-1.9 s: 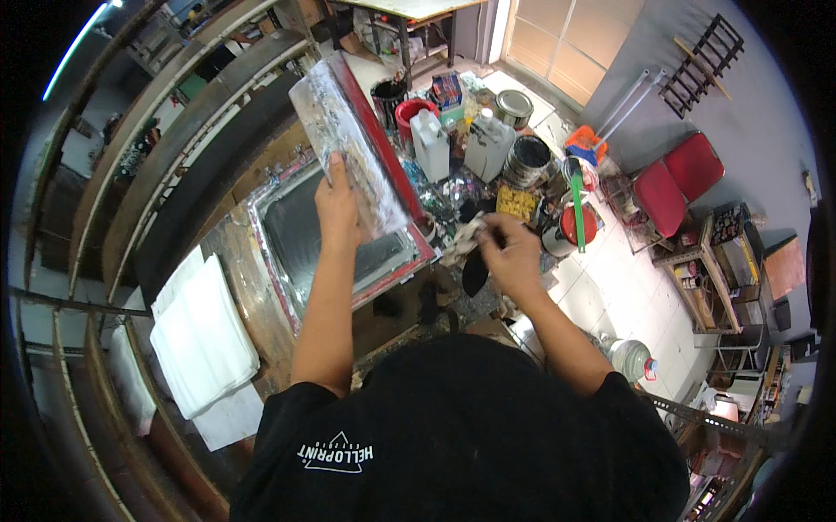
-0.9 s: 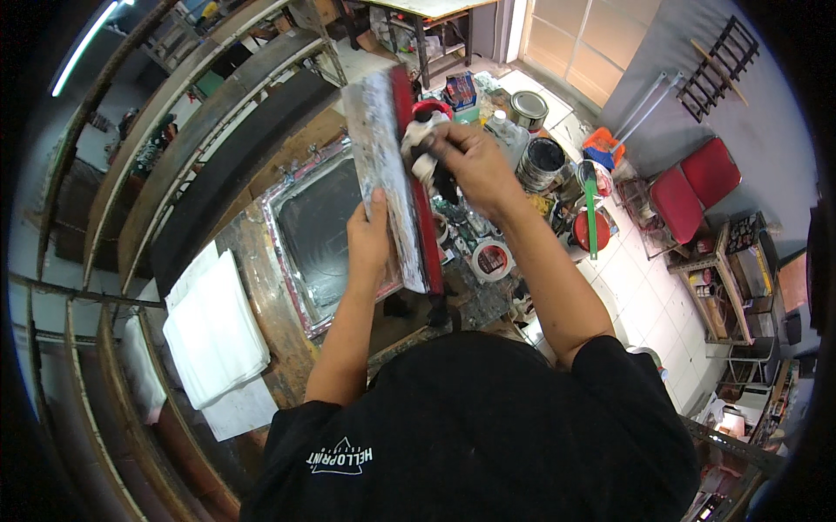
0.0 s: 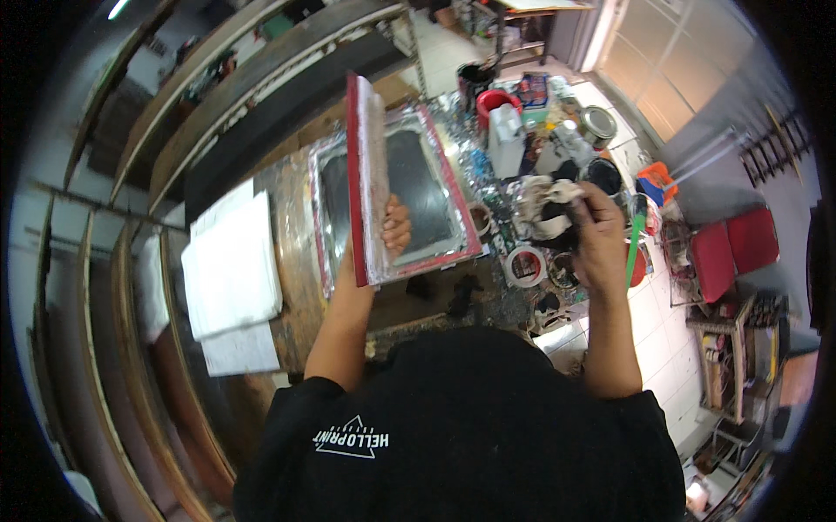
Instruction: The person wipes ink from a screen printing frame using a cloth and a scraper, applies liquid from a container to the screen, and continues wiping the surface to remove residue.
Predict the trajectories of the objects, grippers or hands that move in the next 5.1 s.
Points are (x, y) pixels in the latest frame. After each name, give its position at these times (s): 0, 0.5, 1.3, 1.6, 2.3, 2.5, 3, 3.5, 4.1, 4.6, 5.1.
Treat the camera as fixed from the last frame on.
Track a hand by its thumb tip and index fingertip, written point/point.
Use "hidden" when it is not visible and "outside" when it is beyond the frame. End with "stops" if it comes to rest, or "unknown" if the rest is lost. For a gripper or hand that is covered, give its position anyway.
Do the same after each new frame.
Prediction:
ink-stained squeegee with red blade: (368, 180) (291, 340) (316, 322) (318, 323) (310, 315) stops
black and white wiping cloth: (549, 209) (461, 222) (436, 224) (442, 230) (409, 141) (424, 159) (422, 158) (415, 217) (391, 160) (373, 163) (353, 191)
left hand: (366, 198)/(386, 210) (280, 345)/(283, 354) (311, 329)/(299, 336) (313, 332)/(300, 336) (326, 304)/(352, 305) (323, 304)/(349, 304) (324, 303)/(351, 300) stops
right hand: (567, 197)/(560, 189) (472, 199)/(467, 190) (462, 235)/(445, 231) (462, 243)/(441, 237) (414, 141)/(403, 131) (440, 170)/(430, 167) (432, 157)/(423, 154) (429, 212)/(413, 209) (400, 156)/(394, 156) (386, 164)/(378, 163) (362, 185)/(353, 187)

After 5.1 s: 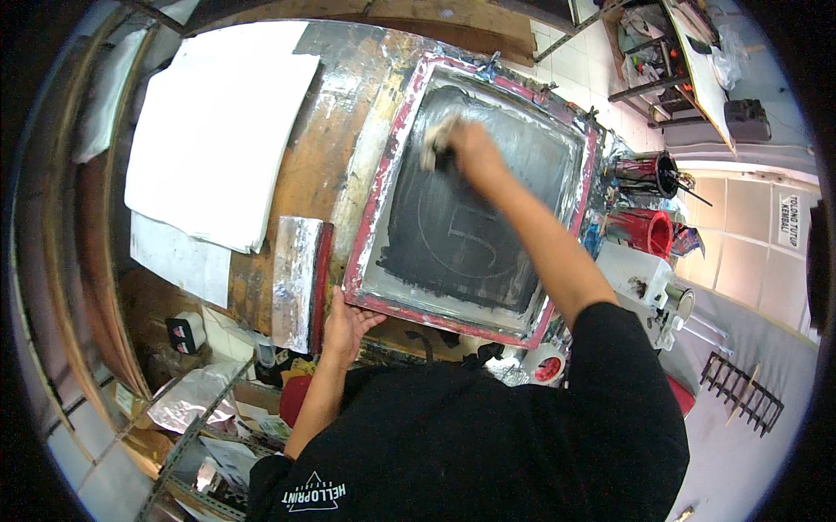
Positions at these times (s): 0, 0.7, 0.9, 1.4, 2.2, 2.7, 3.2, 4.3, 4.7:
black and white wiping cloth: (440, 144) (392, 261) (474, 146) (477, 171) (462, 98) (550, 142) (512, 217) (405, 252) (478, 177)
right hand: (457, 148)/(444, 138) (411, 287)/(397, 285) (491, 159)/(480, 156) (500, 183)/(488, 170) (451, 105)/(449, 96) (549, 158)/(552, 148) (523, 225)/(515, 212) (429, 263)/(408, 253) (483, 197)/(476, 180)

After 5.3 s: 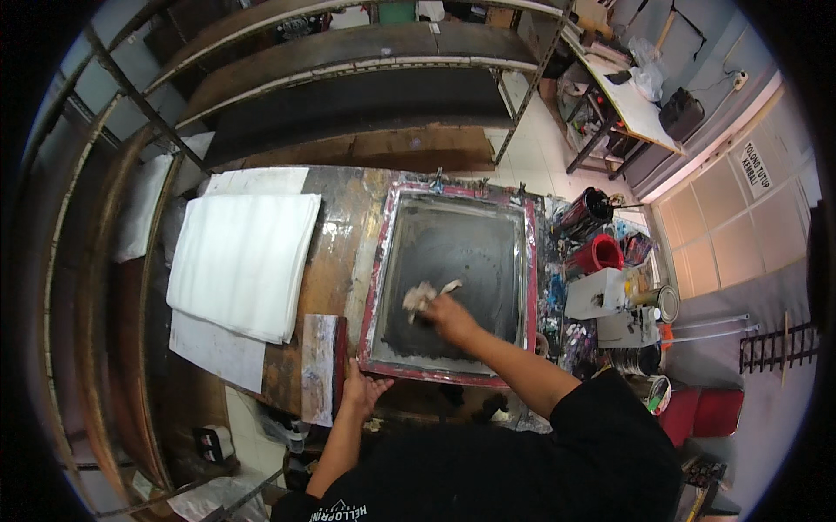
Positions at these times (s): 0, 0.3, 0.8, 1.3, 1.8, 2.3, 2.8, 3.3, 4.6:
black and white wiping cloth: (423, 300) (498, 278) (451, 346) (389, 332) (396, 340) (495, 341) (504, 246) (505, 340) (493, 292)
right hand: (435, 317)/(419, 308) (506, 279)/(499, 273) (478, 355)/(461, 350) (407, 351)/(394, 347) (408, 356)/(398, 352) (513, 349)/(496, 337) (513, 260)/(513, 259) (513, 343)/(511, 339) (502, 307)/(501, 299)

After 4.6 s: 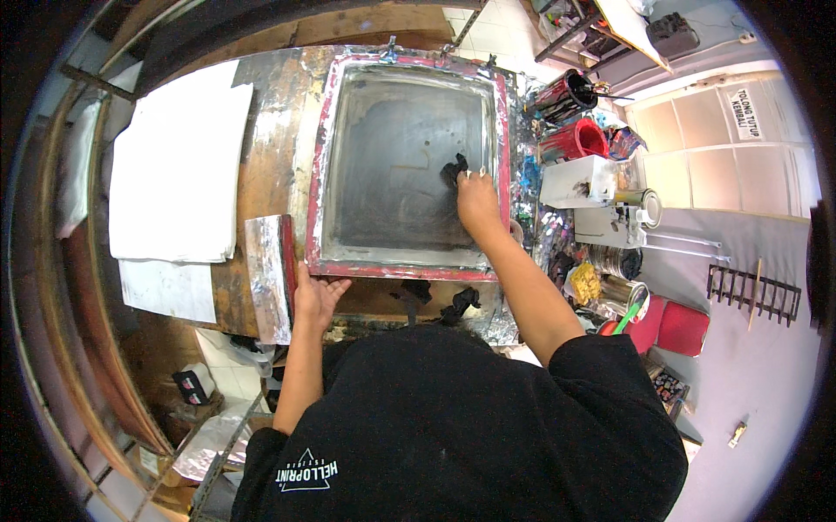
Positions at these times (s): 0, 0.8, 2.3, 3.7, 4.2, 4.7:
black and white wiping cloth: (456, 172) (446, 121) (349, 207) (423, 126) (428, 119) (385, 239)
left hand: (300, 261)/(322, 262) (297, 268)/(322, 267) (298, 268)/(326, 266) (331, 301)/(353, 308) (324, 300)/(352, 315) (320, 297)/(349, 314)
right hand: (467, 189)/(464, 179) (466, 131)/(456, 125) (368, 211)/(353, 208) (420, 140)/(416, 132) (440, 126)/(432, 115) (409, 242)/(390, 236)

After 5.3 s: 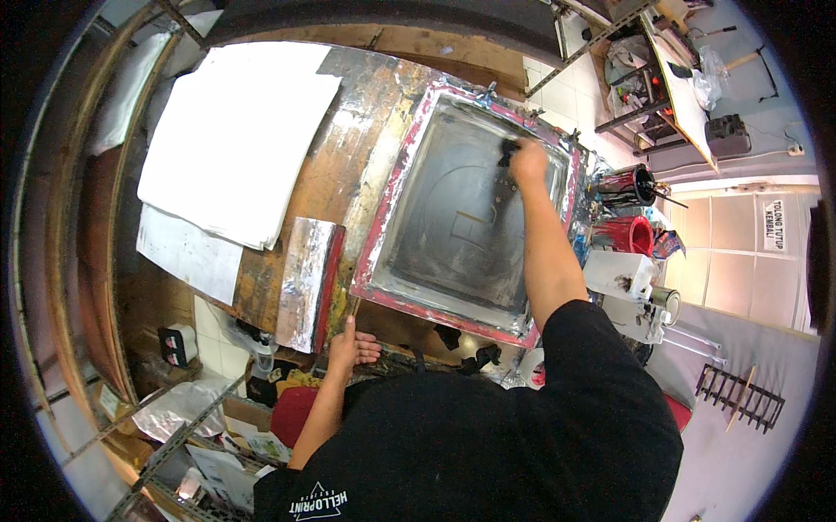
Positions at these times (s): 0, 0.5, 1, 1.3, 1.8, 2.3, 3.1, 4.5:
black and white wiping cloth: (511, 151) (511, 186) (445, 128) (416, 265) (434, 240) (469, 284) (529, 179) (386, 261)
right hand: (515, 155)/(513, 149) (522, 199)/(517, 191) (455, 133)/(447, 124) (437, 265)/(419, 257) (449, 247)/(437, 234) (477, 295)/(469, 274) (540, 189)/(535, 179) (400, 269)/(395, 262)

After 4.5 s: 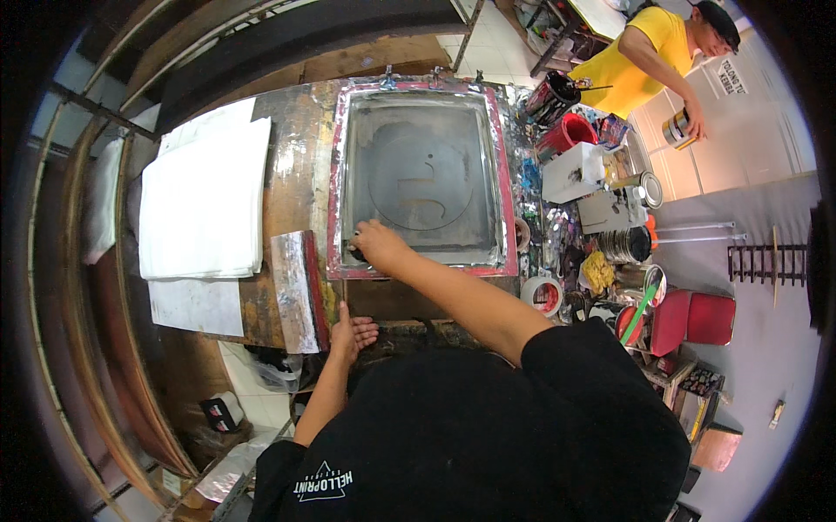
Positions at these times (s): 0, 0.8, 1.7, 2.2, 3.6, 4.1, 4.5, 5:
black and white wiping cloth: (358, 245) (465, 130) hidden hidden (458, 180) (446, 225) (423, 157) (473, 227)
left hand: (340, 302)/(369, 322) (343, 307)/(373, 329) (620, 183)/(635, 176) (631, 153)/(631, 147) (358, 293)/(365, 318) (363, 295)/(372, 321) stops
right hand: (371, 248)/(367, 244) (473, 120)/(471, 120) (455, 176)/(458, 160) (441, 188)/(445, 170) (466, 192)/(460, 187) (464, 219)/(453, 214) (428, 162)/(422, 160) (476, 234)/(467, 226)

